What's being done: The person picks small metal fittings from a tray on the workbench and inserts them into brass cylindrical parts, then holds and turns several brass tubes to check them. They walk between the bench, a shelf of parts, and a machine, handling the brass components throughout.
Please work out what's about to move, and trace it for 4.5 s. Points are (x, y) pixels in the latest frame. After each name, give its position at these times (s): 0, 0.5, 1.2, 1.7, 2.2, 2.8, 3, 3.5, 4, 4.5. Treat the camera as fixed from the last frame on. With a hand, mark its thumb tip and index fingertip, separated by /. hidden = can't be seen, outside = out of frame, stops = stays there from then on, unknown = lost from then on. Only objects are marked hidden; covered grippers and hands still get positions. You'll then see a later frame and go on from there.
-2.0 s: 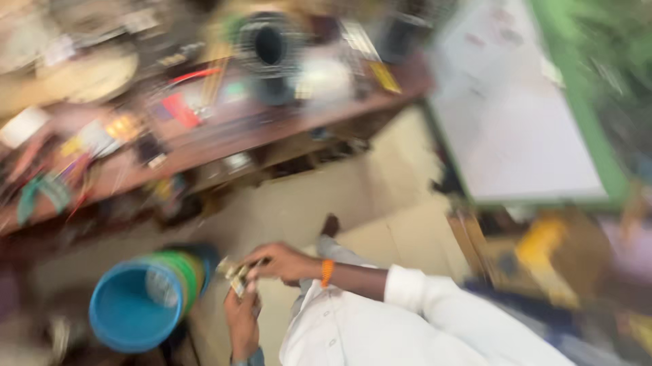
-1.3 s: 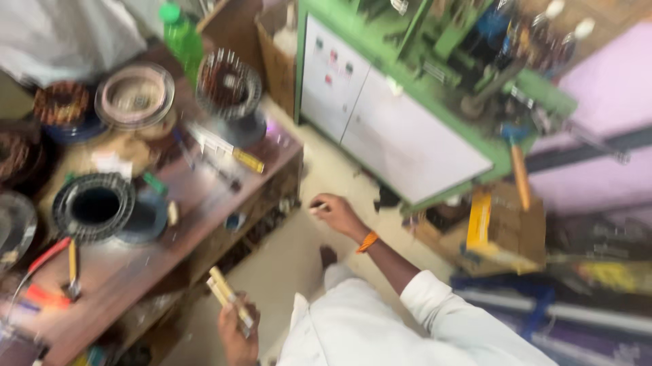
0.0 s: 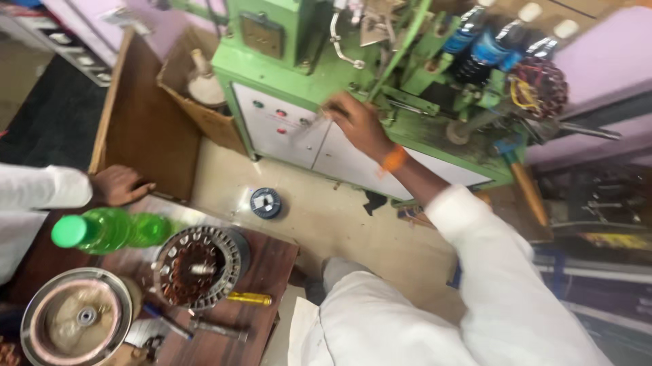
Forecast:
brass shaft with steel end: outside (268, 344) (339, 279) (337, 281) (385, 256) (392, 232) (400, 224) (391, 283) outside outside
brass shaft with steel end: outside (262, 353) (334, 284) (334, 290) (385, 267) (391, 242) (398, 235) (392, 293) outside outside
dark steel shaft: (311, 127) (574, 80) (545, 79) hidden hidden hidden hidden (373, 212) hidden hidden
left hand: outside/(190, 362) (223, 311)/(248, 304) (346, 294)/(361, 284) (345, 291)/(352, 282) (388, 262)/(397, 253) (391, 230)/(403, 233) (400, 221)/(411, 225) (396, 282)/(405, 281) outside outside
right hand: (333, 116)/(333, 107) (626, 58)/(633, 53) (536, 84)/(540, 70) outside/(646, 104) (414, 145)/(406, 151) (382, 191)/(374, 190) (386, 190)/(380, 190) (364, 222)/(357, 230) outside unknown

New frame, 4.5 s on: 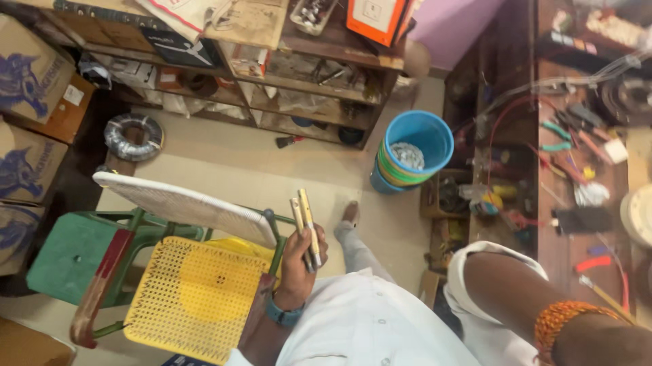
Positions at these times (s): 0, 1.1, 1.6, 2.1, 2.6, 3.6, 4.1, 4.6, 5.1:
brass shaft with steel end: (310, 228) (245, 68) outside (238, 2) (271, 20) (250, 14) (248, 2) stops
brass shaft with steel end: (302, 234) (239, 74) (170, 3) (232, 4) outside outside outside outside outside
left hand: (306, 226)/(321, 234) (240, 67)/(254, 77) outside/(190, 13) outside/(245, 15) outside outside outside outside outside

